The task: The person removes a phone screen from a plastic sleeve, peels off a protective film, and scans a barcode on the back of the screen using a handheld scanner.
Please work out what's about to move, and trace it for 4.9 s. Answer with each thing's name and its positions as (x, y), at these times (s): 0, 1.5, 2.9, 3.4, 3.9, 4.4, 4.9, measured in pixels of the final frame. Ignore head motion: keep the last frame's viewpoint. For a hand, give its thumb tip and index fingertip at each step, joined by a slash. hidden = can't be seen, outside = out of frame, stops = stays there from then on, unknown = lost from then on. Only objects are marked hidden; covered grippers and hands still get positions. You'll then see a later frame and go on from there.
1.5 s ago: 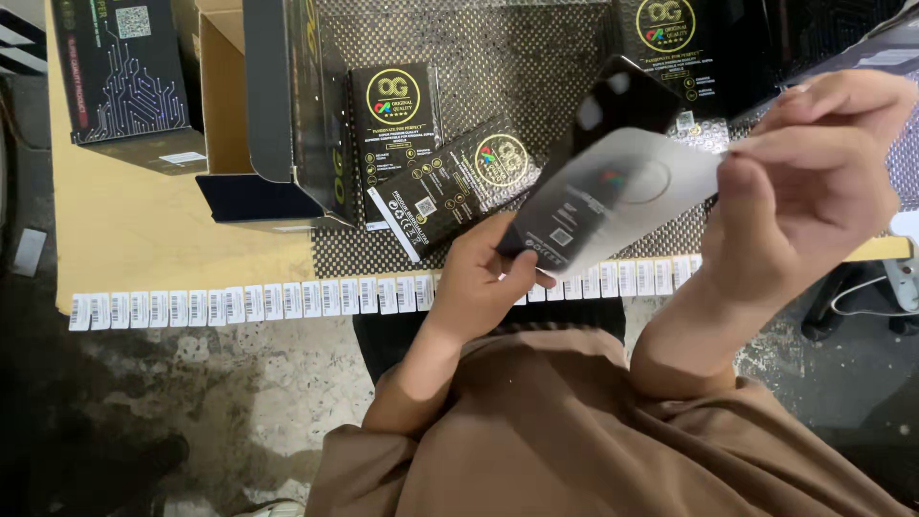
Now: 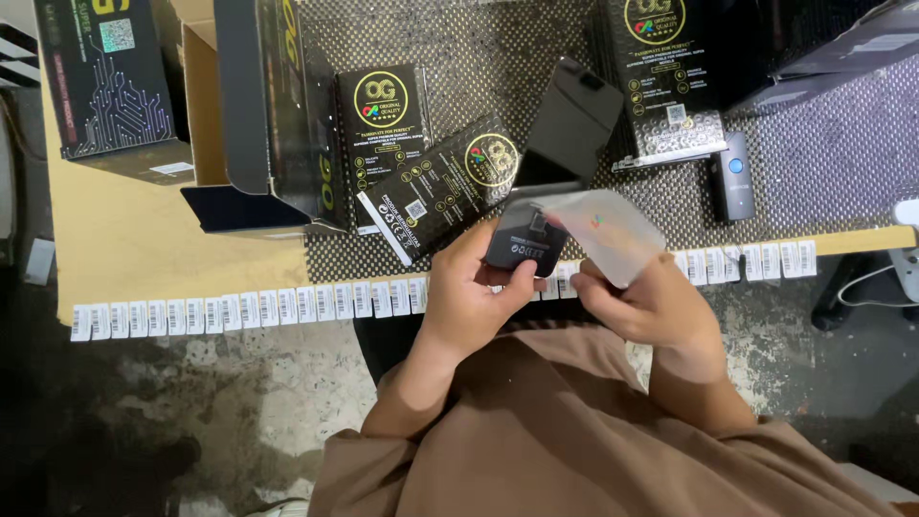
phone screen with protective film and orange flex cable: (557, 165) (555, 153) (486, 150) (484, 150) (457, 129) (448, 124) (490, 139)
left hand: (527, 262)/(522, 224) (534, 252)/(501, 192) (471, 215)/(528, 166) (477, 212)/(522, 160) (458, 186)/(493, 139) (452, 184)/(483, 137) (494, 223)/(533, 177)
right hand: (571, 274)/(549, 240) (555, 223)/(544, 200) (506, 309)/(501, 306) (505, 302)/(501, 296) (505, 349)/(498, 341) (500, 355)/(499, 349) (536, 358)/(537, 350)

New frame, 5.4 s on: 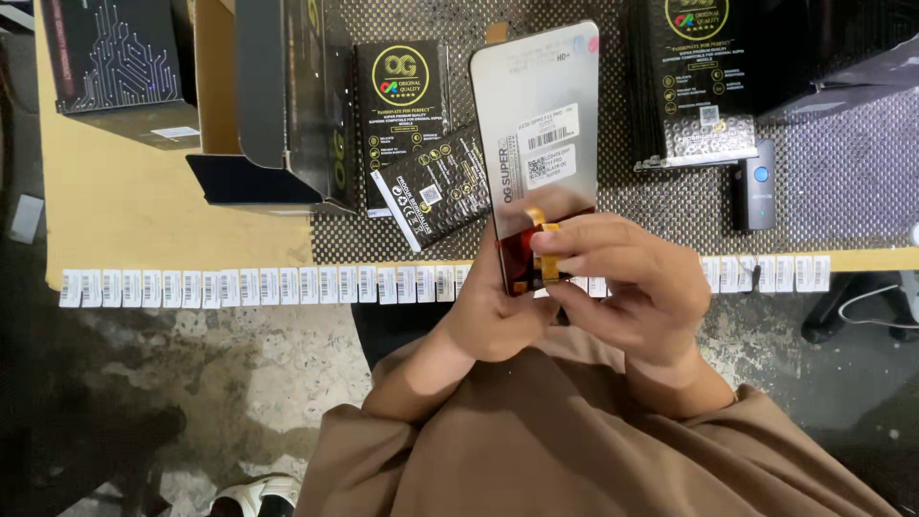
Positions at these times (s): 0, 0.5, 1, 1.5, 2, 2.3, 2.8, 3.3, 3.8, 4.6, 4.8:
phone screen with protective film and orange flex cable: (537, 155) (537, 154) (540, 155) (546, 169) (552, 186) (550, 184) (541, 168) (540, 168) (538, 170) (533, 153) (530, 141)
handheld barcode scanner: (760, 185) (760, 185) (760, 185) (760, 185) (759, 192) (777, 194) (837, 265) (744, 330) (734, 311) (763, 199) (755, 197)
left hand: (550, 292)/(545, 202) (543, 286)/(533, 189) (545, 284)/(556, 194) (568, 294)/(558, 205) (574, 320)/(570, 230) (565, 313)/(565, 228) (538, 289)/(547, 209) (541, 291)/(549, 215) (539, 295)/(548, 216) (531, 245)/(545, 182) (523, 231)/(540, 165)
right hand: (551, 286)/(573, 266) (550, 283)/(585, 249) (551, 286)/(581, 253) (653, 308)/(679, 288) (721, 213)/(774, 172) (762, 214)/(779, 179) (812, 288)/(879, 248) (699, 348)/(801, 338) (685, 327)/(770, 309) (748, 206)/(772, 165) (725, 210)/(764, 174)

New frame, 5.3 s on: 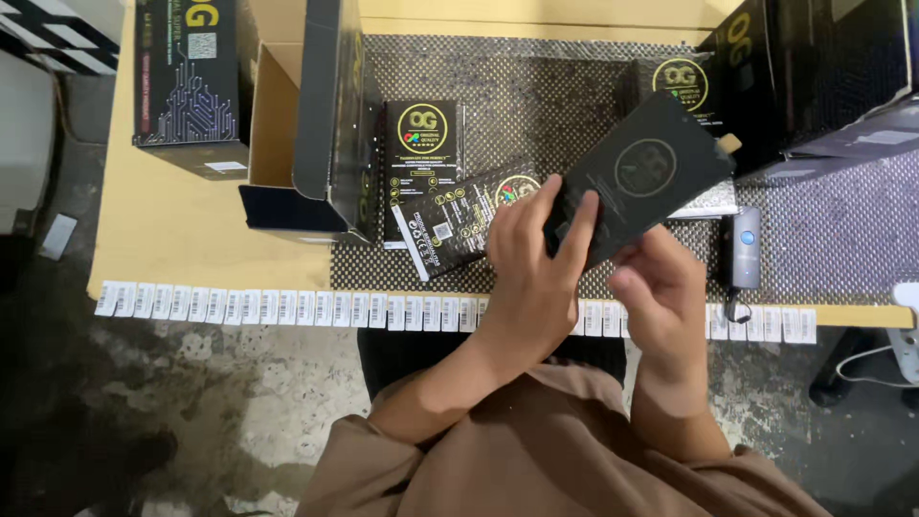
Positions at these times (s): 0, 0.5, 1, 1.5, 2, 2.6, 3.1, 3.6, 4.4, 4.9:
phone screen with protective film and orange flex cable: (632, 184) (678, 200) (734, 188) (674, 187) (592, 228) hidden hidden hidden hidden hidden
black OG plastic sleeve: (467, 223) (483, 222) (536, 262) (566, 257) (583, 254) (593, 197) (726, 139) (709, 138) (716, 130) (716, 130)
black OG plastic sleeve: (422, 151) (422, 151) (422, 151) (422, 151) (422, 151) (422, 151) (433, 173) (479, 193) (536, 261) (538, 263)
left hand: (556, 249)/(595, 194) (522, 262)/(502, 178) (556, 292)/(545, 220) (592, 288)/(545, 195) (580, 290)/(541, 192) (554, 267)/(508, 176) (511, 252)/(469, 199) (492, 242)/(476, 188) (496, 293)/(530, 213) (500, 292)/(532, 211)
right hand: (609, 281)/(604, 226) (677, 240)/(680, 213) (718, 245)/(732, 208) (651, 236)/(683, 185) (637, 243)/(619, 230) (613, 255)/(611, 216) (743, 177)/(753, 149) (706, 195)/(737, 163) (615, 259)/(602, 253) (623, 254)/(630, 245)

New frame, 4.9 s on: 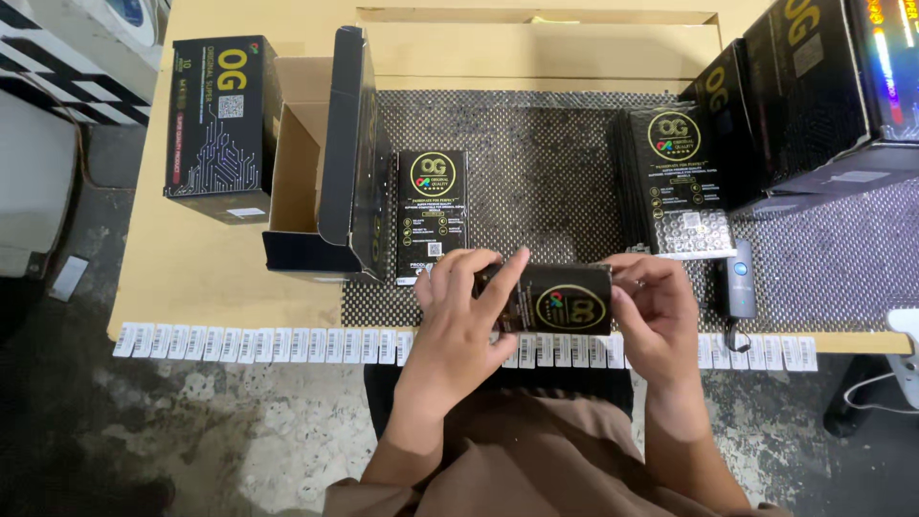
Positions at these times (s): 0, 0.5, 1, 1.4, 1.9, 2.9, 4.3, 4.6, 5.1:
black OG plastic sleeve: (534, 299) (550, 300) (505, 274) (508, 271) (472, 270) stops
phone screen with protective film and orange flex cable: hidden hidden (640, 282) (679, 284) (644, 288) (597, 258) (537, 204) stops
left hand: (500, 327)/(527, 251) (513, 329)/(536, 251) (492, 315)/(483, 235) (473, 308)/(476, 234) (549, 346)/(549, 341) (570, 339)/(573, 334) (533, 298)/(532, 289) (531, 292)/(533, 276) (533, 296)/(530, 276)
right hand: (615, 289)/(622, 280) (604, 304)/(592, 304) (725, 284)/(701, 298) (773, 275)/(741, 290) (753, 252)/(711, 285) (619, 263)/(626, 272) (719, 355)/(716, 347) stops

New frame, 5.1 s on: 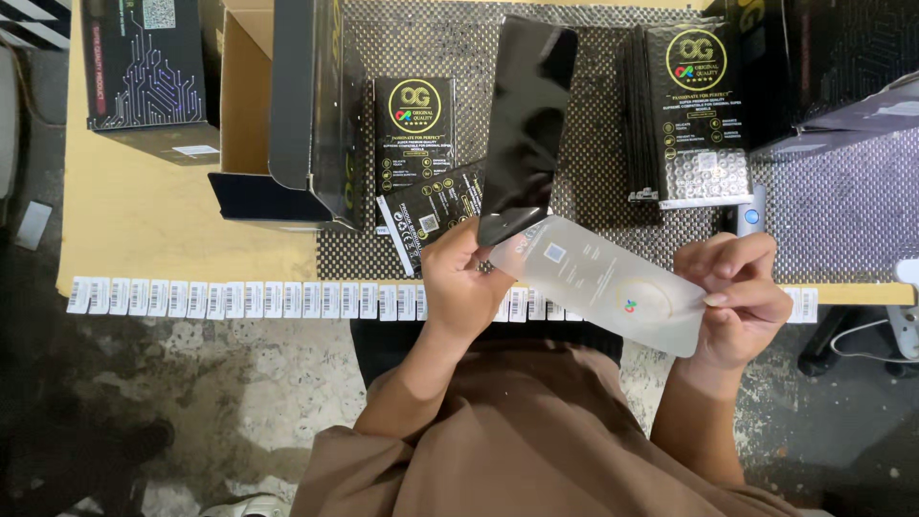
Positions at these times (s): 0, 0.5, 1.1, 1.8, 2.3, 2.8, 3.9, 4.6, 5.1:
phone screen with protective film and orange flex cable: (527, 132) (550, 135) (534, 126) (557, 137) (553, 138) (515, 124) (587, 204) (582, 199) (592, 217)
left hand: (522, 243)/(520, 220) (516, 247)/(512, 251) (514, 236)/(480, 273) (518, 238)/(556, 238) (508, 255)/(593, 273) (496, 244)/(522, 246) (536, 279)/(532, 285) (539, 279)/(533, 274) (534, 301)/(524, 302)
right hand: (717, 309)/(710, 301) (717, 309)/(709, 302) (708, 319)/(701, 312) (507, 358)/(472, 398) (431, 398)/(426, 407) (561, 424)/(499, 438) (707, 145)/(713, 151) (565, 348)/(547, 258) (715, 225)/(695, 150)

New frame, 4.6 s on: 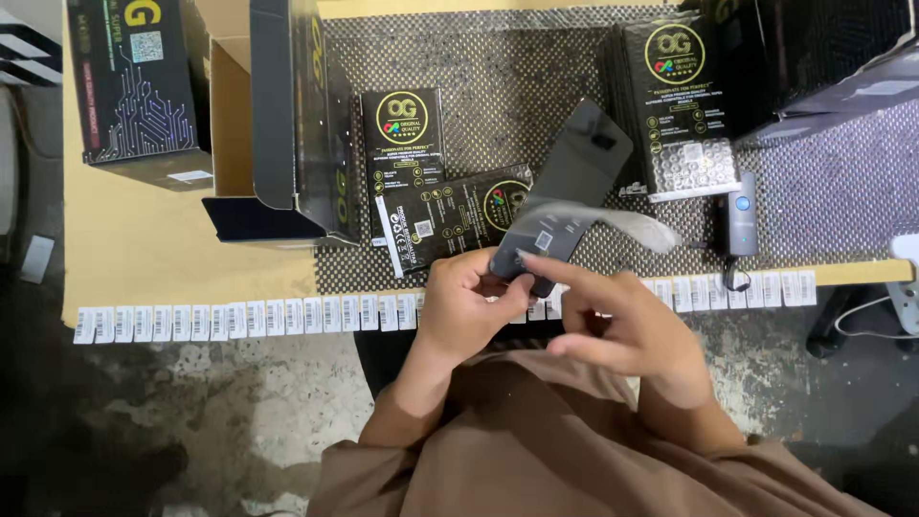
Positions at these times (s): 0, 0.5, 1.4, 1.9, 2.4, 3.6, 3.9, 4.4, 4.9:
phone screen with protective film and orange flex cable: (563, 197) (573, 213) (595, 181) (585, 172) (499, 156) (508, 171) (502, 165) (470, 148) (470, 148)
left hand: (527, 279)/(521, 274) (522, 301)/(513, 303) (545, 284)/(539, 253) (553, 273)/(514, 199) (499, 246)/(521, 176) (492, 229)/(550, 178) (492, 228)/(537, 167) (474, 215)/(491, 151) (475, 215)/(493, 147)
right hand: (554, 345)/(531, 258) (693, 214)/(669, 141) (575, 260)/(571, 236) (565, 239)/(560, 226) (512, 273)/(524, 210) (512, 313)/(506, 306) (515, 326)/(504, 319) (508, 345)/(502, 334) (515, 360)/(504, 350)

